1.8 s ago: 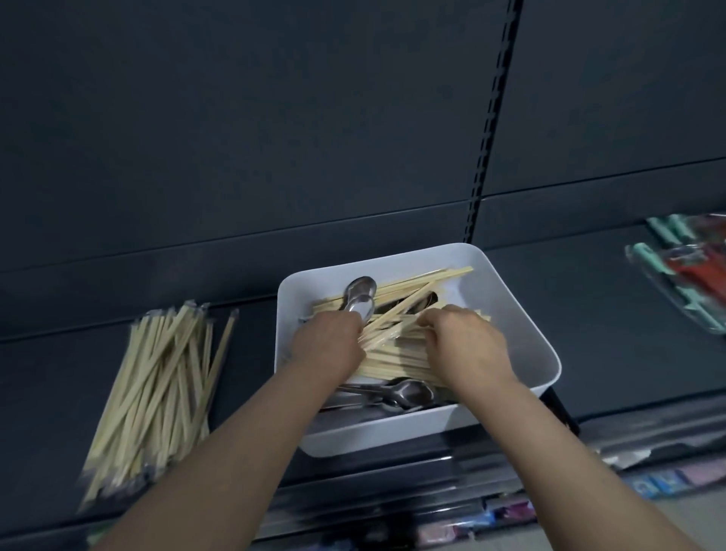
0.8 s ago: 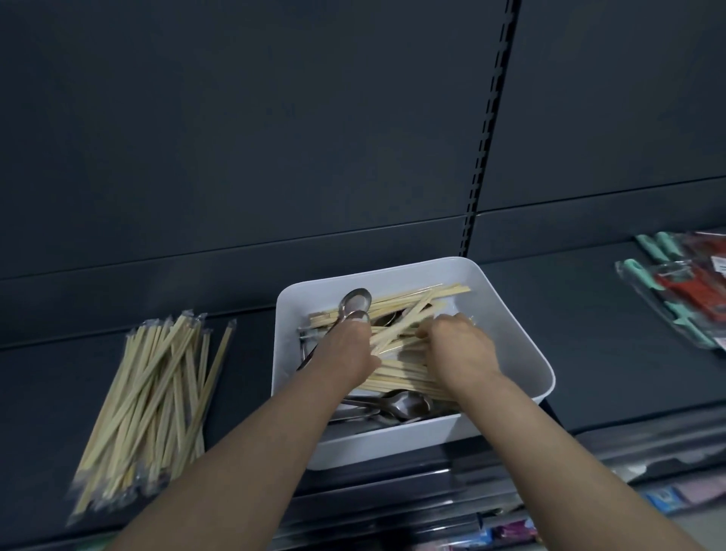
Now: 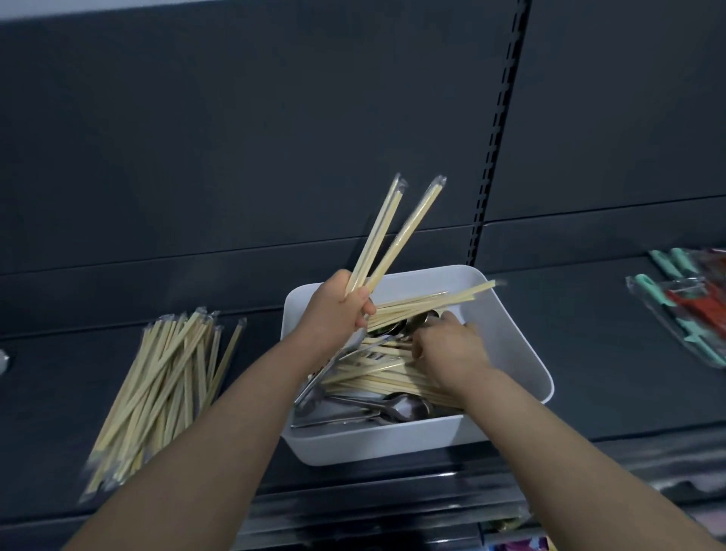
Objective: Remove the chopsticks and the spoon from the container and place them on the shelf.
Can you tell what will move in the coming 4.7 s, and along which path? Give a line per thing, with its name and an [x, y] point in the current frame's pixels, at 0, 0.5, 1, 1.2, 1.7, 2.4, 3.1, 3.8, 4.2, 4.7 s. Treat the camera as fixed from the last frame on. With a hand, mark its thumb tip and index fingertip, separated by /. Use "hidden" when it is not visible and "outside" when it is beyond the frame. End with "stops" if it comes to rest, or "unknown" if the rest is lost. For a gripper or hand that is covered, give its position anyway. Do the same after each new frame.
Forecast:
bunch of wrapped chopsticks: [373, 261] [327, 259] [189, 318] [141, 370] hidden hidden hidden hidden hidden hidden
wrapped chopstick pair: [408, 341] [418, 337] [216, 333] [181, 367] [180, 379] hidden hidden hidden hidden hidden
metal spoon: hidden hidden hidden hidden hidden [345, 319] [339, 309] [317, 307] [352, 313] [210, 325]
metal spoon: hidden hidden hidden hidden hidden hidden hidden hidden [414, 337] [248, 348]
left hand: [362, 284]/[368, 290] [319, 283]/[326, 291] [186, 342]/[197, 343] [146, 370]/[152, 370] [164, 341]/[179, 331] [332, 353]/[333, 344] [327, 317]/[325, 314] [302, 316]/[302, 326] [336, 320]/[341, 329] [198, 338]/[204, 349]
right hand: [423, 346]/[414, 339] [445, 335]/[435, 315] [232, 349]/[228, 321] [180, 371]/[193, 358] [211, 359]/[210, 357] [427, 350]/[410, 345] [392, 345]/[382, 346] [370, 362]/[378, 357] [416, 361]/[408, 342] [247, 373]/[249, 338]

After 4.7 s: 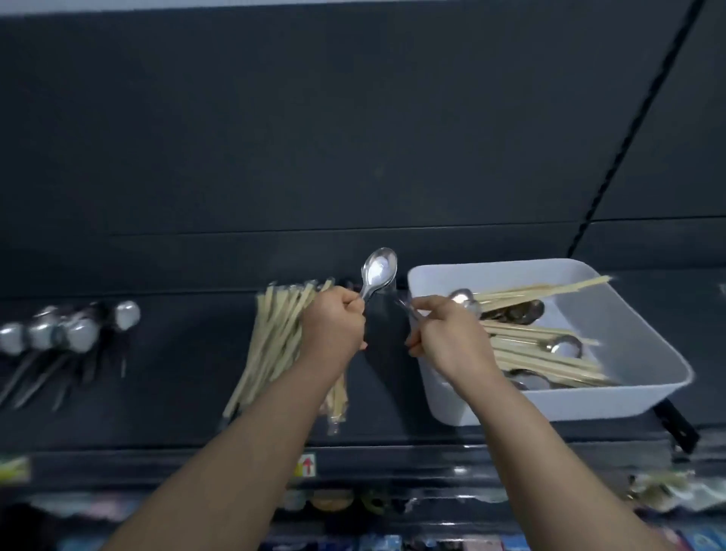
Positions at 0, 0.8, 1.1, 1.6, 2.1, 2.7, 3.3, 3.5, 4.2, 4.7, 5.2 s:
metal spoon: [366, 290] [32, 352] [35, 346] hidden hidden hidden hidden hidden hidden hidden hidden
metal spoon: [412, 311] [111, 340] [73, 361] hidden hidden hidden hidden hidden hidden hidden hidden
metal spoon: hidden hidden hidden hidden hidden hidden [452, 280] [442, 283] [434, 290] [407, 273] [174, 309]
metal spoon: hidden hidden hidden hidden hidden hidden [481, 386] [481, 386] [485, 383] [465, 286] [213, 324]
left hand: [353, 301]/[364, 310] [25, 368]/[40, 372] [26, 356]/[26, 363] [111, 339]/[131, 334] [399, 331]/[409, 331] [470, 371]/[473, 365] [435, 282]/[441, 277] [420, 287]/[430, 281] [415, 296]/[421, 284] [389, 286]/[392, 283] [153, 329]/[169, 329]
right hand: [422, 331]/[403, 304] [123, 357]/[119, 352] [95, 354]/[101, 357] [168, 354]/[170, 354] [459, 354]/[448, 340] [570, 360]/[554, 364] [501, 324]/[494, 318] [442, 322]/[460, 320] [464, 341]/[473, 317] [471, 286]/[464, 281] [224, 342]/[227, 329]

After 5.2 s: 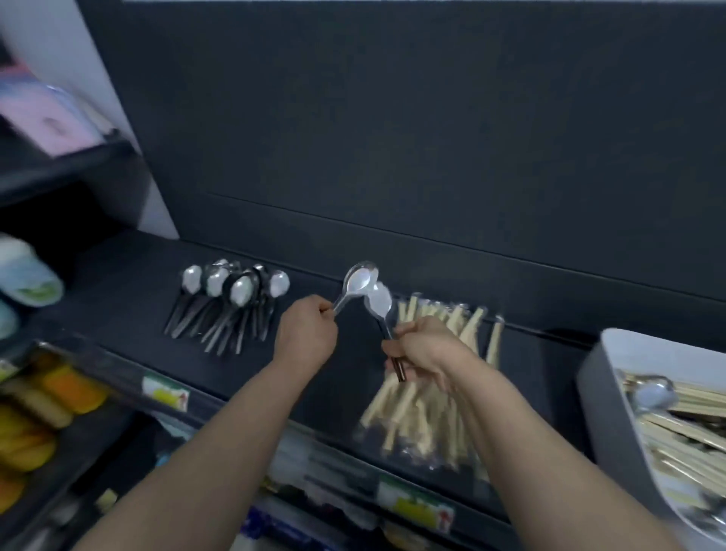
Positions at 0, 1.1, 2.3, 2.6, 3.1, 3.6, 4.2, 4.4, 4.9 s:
bunch of wrapped chopsticks: hidden hidden outside outside [715, 356] outside [682, 322] [586, 295] [496, 309]
wrapped chopstick pair: outside outside outside outside outside outside outside [709, 386] [667, 372]
left hand: [323, 312]/[334, 316] [283, 284]/[288, 283] [721, 464]/[722, 453] [705, 421]/[709, 418] [679, 389]/[667, 388] [714, 392]/[703, 397] [651, 361]/[644, 363] [566, 342]/[561, 345] [477, 334]/[470, 312]
right hand: [384, 347]/[390, 335] [332, 308]/[339, 307] outside outside outside outside outside outside [707, 413]/[689, 392]

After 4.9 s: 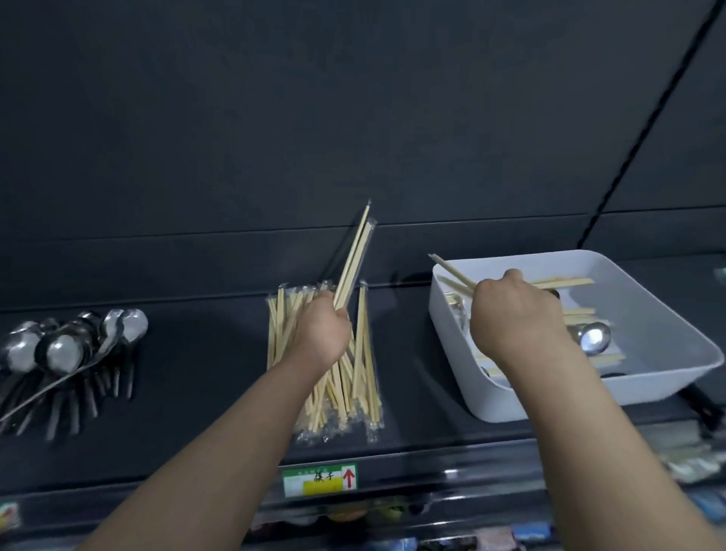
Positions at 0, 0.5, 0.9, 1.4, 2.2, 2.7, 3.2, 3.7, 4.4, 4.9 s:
bunch of wrapped chopsticks: [348, 276] [319, 294] [312, 341] hidden hidden hidden hidden hidden hidden hidden
wrapped chopstick pair: [470, 284] [374, 309] [337, 323] hidden hidden hidden hidden hidden hidden hidden
bunch of metal spoons: [538, 379] [538, 379] [538, 379] [535, 377] [530, 375] [524, 355] [479, 311] [480, 294] [327, 301] [54, 380]
metal spoon: [590, 342] [590, 342] [590, 342] [590, 342] [580, 354] [563, 343] [561, 308] [562, 288] [400, 321] [138, 376]
left hand: [337, 305]/[329, 287] [309, 319]/[299, 299] [309, 346]/[301, 358] [450, 297]/[457, 294] [528, 361]/[517, 357] [519, 332]/[516, 337] [473, 311]/[461, 308] [472, 292]/[460, 289] [326, 305]/[341, 299] [53, 388]/[72, 376]
right hand: [493, 305]/[484, 293] [393, 343]/[390, 327] [355, 352]/[347, 353] [511, 313]/[489, 300] [618, 326]/[609, 316] [571, 316]/[567, 309] [579, 286]/[563, 282] [575, 267]/[566, 264] [398, 281]/[379, 279] [169, 336]/[154, 335]

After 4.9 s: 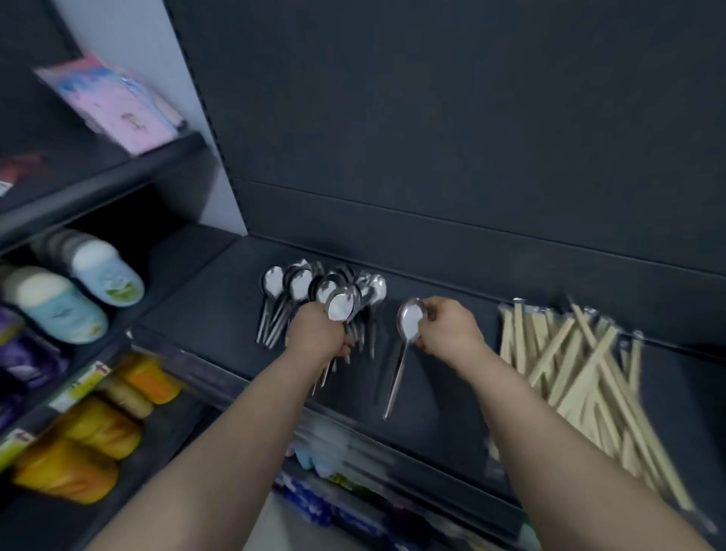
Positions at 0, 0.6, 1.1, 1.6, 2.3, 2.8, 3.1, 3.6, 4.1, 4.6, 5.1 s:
bunch of metal spoons: [336, 324] [323, 295] hidden hidden hidden hidden hidden hidden hidden hidden hidden
metal spoon: [403, 350] [351, 338] [346, 344] stops
bunch of wrapped chopsticks: outside outside outside outside outside outside outside outside [676, 417] hidden hidden
wrapped chopstick pair: hidden hidden hidden hidden hidden outside outside outside [723, 404] hidden hidden
left hand: [331, 329]/[346, 325] [317, 299]/[321, 292] [464, 296]/[470, 290] outside outside outside outside outside [638, 403]/[621, 398] [628, 363]/[625, 345] outside
right hand: [427, 320]/[409, 312] [380, 303]/[375, 292] [521, 337]/[511, 320] outside outside outside outside outside outside/[694, 400] [723, 424]/[692, 407] outside

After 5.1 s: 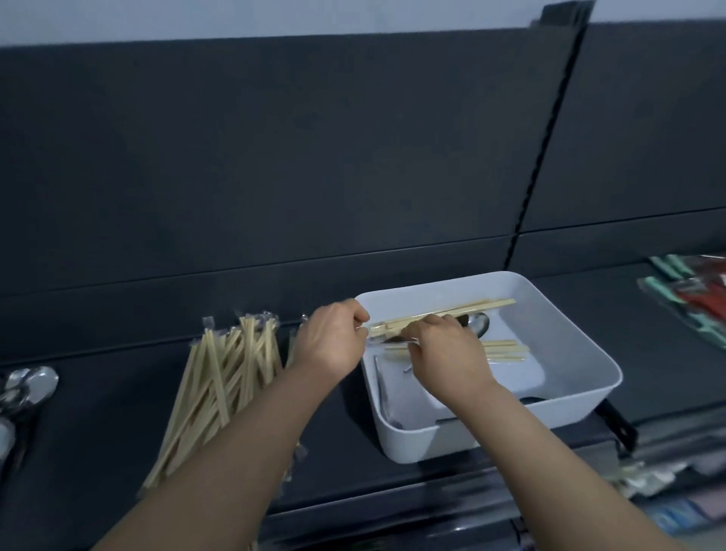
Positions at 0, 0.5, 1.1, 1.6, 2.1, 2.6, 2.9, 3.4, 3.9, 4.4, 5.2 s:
bunch of wrapped chopsticks: [490, 348] [488, 345] [488, 348] [473, 355] [463, 294] [427, 281] [331, 305] [224, 383] hidden hidden hidden
wrapped chopstick pair: [493, 359] [493, 359] [493, 359] [493, 359] [470, 382] [449, 303] [369, 316] [281, 376] hidden hidden hidden
bunch of wrapped chopsticks: [442, 315] [442, 315] [442, 315] [442, 315] [442, 315] [442, 315] [442, 315] [442, 315] [442, 315] [454, 312] [447, 286]
wrapped chopstick pair: hidden hidden hidden hidden hidden hidden hidden [437, 323] [437, 323] [437, 323] [438, 354]
left hand: [359, 322]/[366, 310] [454, 367]/[452, 356] [453, 373]/[443, 350] [435, 364]/[430, 358] [436, 314]/[434, 325] [409, 292]/[411, 303] [328, 320]/[329, 323] [233, 380]/[224, 365] [362, 319]/[374, 317] [420, 326]/[420, 317] [427, 312]/[429, 322]
right hand: [418, 340]/[402, 330] [520, 335]/[499, 326] [521, 335]/[498, 323] [518, 333]/[498, 324] [504, 373]/[491, 371] [476, 328]/[463, 319] [384, 331]/[374, 308] [292, 385]/[292, 384] [417, 338]/[406, 335] [513, 333]/[493, 332] [490, 323]/[467, 315]

